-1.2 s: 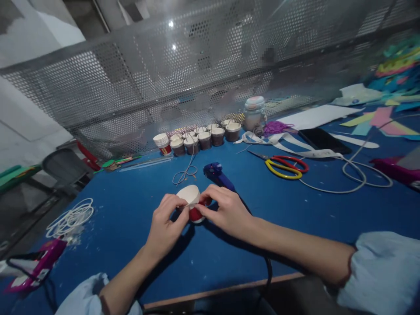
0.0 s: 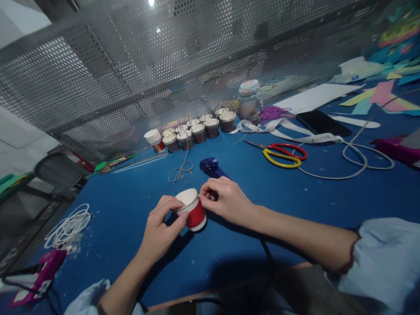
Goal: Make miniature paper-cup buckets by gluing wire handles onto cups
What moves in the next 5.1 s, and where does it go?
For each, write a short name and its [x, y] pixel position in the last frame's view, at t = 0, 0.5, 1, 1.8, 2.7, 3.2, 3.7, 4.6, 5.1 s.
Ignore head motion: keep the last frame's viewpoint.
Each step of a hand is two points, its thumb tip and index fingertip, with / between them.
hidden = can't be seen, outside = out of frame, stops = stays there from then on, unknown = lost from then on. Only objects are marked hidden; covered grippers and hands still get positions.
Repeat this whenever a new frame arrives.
red and white paper cup: [192, 209] [186, 195] [186, 198] [179, 193] [183, 197] [183, 198] [184, 199] [176, 183] [184, 171]
blue hot glue gun: [214, 170] [214, 170] [212, 177] [208, 193] [210, 191] [213, 187] [213, 188] [210, 144] [209, 155]
short thin wire handle: [192, 204] [188, 195] [188, 195] [176, 194] [181, 196] [183, 199] [184, 201] [176, 181] [185, 174]
left hand: [185, 210]/[186, 213] [180, 203]/[181, 203] [180, 201]/[179, 204] [174, 197]/[175, 203] [174, 198]/[175, 203] [174, 199]/[174, 203] [172, 199]/[172, 204] [171, 181]/[170, 186] [178, 171]/[178, 177]
right hand: [202, 196]/[204, 199] [222, 169]/[218, 162] unknown

